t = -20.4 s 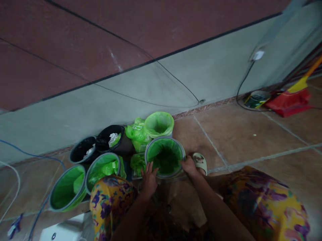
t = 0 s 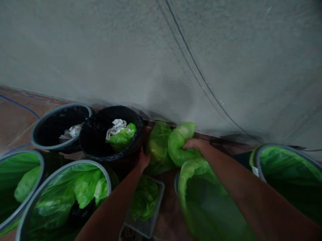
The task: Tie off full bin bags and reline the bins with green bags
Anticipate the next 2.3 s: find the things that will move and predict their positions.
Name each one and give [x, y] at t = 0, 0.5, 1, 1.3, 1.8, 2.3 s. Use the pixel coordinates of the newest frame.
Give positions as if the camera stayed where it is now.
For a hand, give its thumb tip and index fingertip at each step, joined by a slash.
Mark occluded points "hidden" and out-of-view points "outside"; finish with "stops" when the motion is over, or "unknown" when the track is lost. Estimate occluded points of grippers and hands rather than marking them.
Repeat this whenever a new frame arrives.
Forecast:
pale bin with light green liner: [214, 204] [214, 204] [214, 204] [214, 204] [205, 177] [197, 157]
tied full green bin bag: [169, 146] [153, 140] [153, 140] [157, 139] [150, 139] [153, 139]
right hand: [186, 139]/[188, 141] [148, 129]/[147, 129] [158, 139]/[159, 127] [245, 190]/[248, 175] [222, 200]/[222, 202] [282, 204]/[261, 204]

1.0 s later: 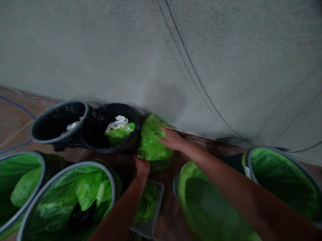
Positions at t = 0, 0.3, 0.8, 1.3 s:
pale bin with light green liner: [214, 204] [214, 204] [203, 177] [195, 158]
right hand: [159, 141]/[160, 129] [239, 188]/[241, 174] [218, 198]/[218, 200] [270, 199]/[252, 200]

